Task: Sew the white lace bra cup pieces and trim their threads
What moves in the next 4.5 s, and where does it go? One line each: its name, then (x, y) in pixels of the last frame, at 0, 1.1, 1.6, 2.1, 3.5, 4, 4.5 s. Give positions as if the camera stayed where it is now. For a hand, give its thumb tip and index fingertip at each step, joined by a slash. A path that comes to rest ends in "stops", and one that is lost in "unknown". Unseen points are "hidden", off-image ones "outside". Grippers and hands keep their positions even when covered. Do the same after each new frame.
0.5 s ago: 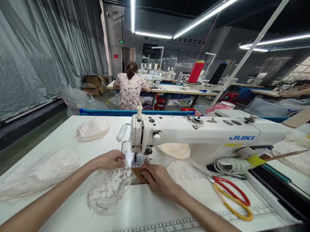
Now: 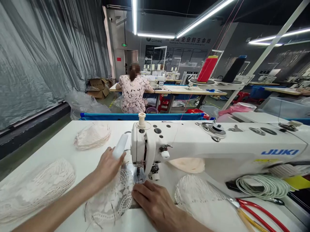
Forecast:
white lace bra cup piece: (111, 197) (105, 193) (113, 174) (115, 171) (112, 168) (148, 220) hidden
white lace bra cup piece: (199, 197) (199, 197) (199, 197) (199, 197) (199, 197) (200, 199) (191, 207)
right hand: (139, 199)/(132, 197) (146, 198)/(143, 201) (147, 192)/(140, 189) (144, 194)/(140, 190) (134, 210)/(138, 203) (187, 208)/(190, 207) unknown

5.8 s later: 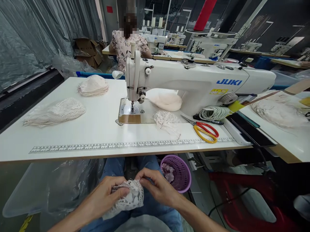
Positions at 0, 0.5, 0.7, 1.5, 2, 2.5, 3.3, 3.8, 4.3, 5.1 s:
white lace bra cup piece: (126, 197) (133, 193) (129, 198) (130, 192) (130, 191) (130, 191) (127, 187) (120, 185) (123, 185) (125, 183)
left hand: (130, 187)/(124, 199) (129, 191)/(127, 200) (128, 190)/(128, 199) (133, 185)/(129, 195) (130, 185)/(127, 193) (131, 185)/(127, 192) (130, 177)/(128, 185) (118, 176)/(112, 184) (117, 176)/(110, 183) (122, 173)/(117, 181)
right hand: (139, 179)/(136, 184) (145, 185)/(136, 183) (135, 197)/(131, 182) (134, 189)/(136, 187) (138, 179)/(136, 184) (133, 185)/(135, 185) (134, 173)/(136, 181) (135, 183)/(130, 182) (140, 178)/(135, 183) (130, 183)/(135, 186)

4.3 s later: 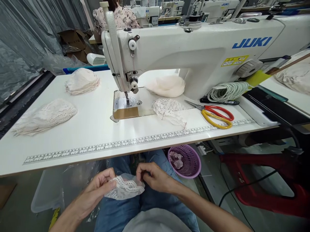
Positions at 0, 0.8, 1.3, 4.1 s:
white lace bra cup piece: (125, 188) (126, 185) (129, 186) (120, 101)
left hand: (116, 179)/(111, 187) (122, 175)/(118, 184) (131, 177)/(129, 185) (123, 104)/(128, 100)
right hand: (143, 177)/(138, 183) (131, 186)/(138, 187) (129, 185)/(136, 184) (131, 112)/(128, 106)

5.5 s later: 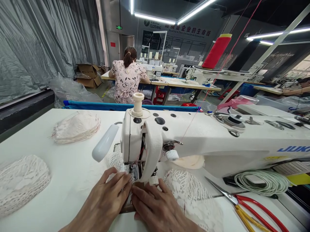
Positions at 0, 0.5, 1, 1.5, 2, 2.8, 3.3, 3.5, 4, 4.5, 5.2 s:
white lace bra cup piece: (115, 169) (114, 166) (114, 167) (115, 167) (115, 163) stops
white lace bra cup piece: (191, 195) (191, 195) (197, 193) (167, 177) (167, 174) stops
right hand: (135, 207)/(134, 200) (134, 205)/(134, 198) (160, 199)/(164, 202) (141, 191)/(143, 196) (140, 183)/(136, 176) (140, 183)/(137, 180) (140, 182)/(139, 181) (139, 181)/(137, 179) (141, 181)/(136, 177) (139, 182)/(136, 177) (139, 181)/(138, 179)

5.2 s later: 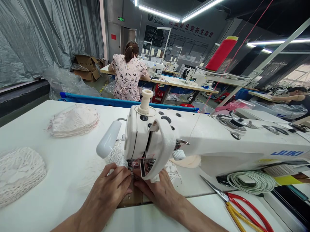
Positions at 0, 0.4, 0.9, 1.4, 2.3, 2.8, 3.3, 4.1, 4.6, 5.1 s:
white lace bra cup piece: (115, 159) (115, 158) (115, 158) (115, 156) (139, 222) (137, 204) (141, 186) (137, 184) stops
white lace bra cup piece: (168, 171) (169, 171) (170, 172) (171, 171) (180, 178) stops
left hand: (132, 178)/(133, 183) (129, 179)/(133, 181) (130, 181)/(133, 181) (129, 179)/(132, 175) (113, 208)/(127, 180) (113, 193)/(131, 197) (120, 182)/(132, 175) (123, 181)/(133, 180) (125, 177)/(135, 178) (128, 179)/(134, 179)
right hand: (138, 178)/(137, 175) (139, 182)/(136, 181) (137, 187)/(134, 182) (136, 186)/(135, 182) (145, 199)/(148, 193) (139, 193)/(138, 194) (145, 171)/(143, 174) (133, 205)/(136, 190) (131, 202)/(137, 188) (138, 196)/(142, 200)

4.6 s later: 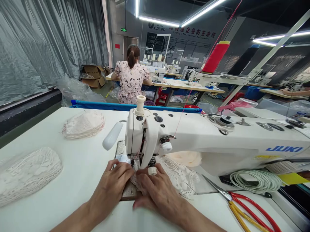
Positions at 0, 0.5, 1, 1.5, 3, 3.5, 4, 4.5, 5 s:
white lace bra cup piece: (138, 180) (138, 179) (138, 178) (138, 176) (140, 174) (139, 180) outside outside (138, 216)
white lace bra cup piece: (180, 175) (180, 175) (180, 175) (180, 175) (180, 175) (180, 175) (182, 192) (189, 187) (189, 187)
left hand: (128, 172)/(137, 174) (130, 174)/(136, 175) (129, 176)/(136, 179) (132, 181)/(138, 177) (123, 176)/(134, 173) (129, 186)/(138, 179) outside (128, 210)/(124, 217) (128, 190)/(135, 178)
right hand: (134, 194)/(139, 183) (139, 188)/(144, 193) (137, 192)/(144, 194) (133, 216)/(138, 182) (133, 195)/(136, 173) (132, 197)/(136, 175) (159, 183)/(165, 182) outside/(130, 200) (142, 181)/(144, 186)

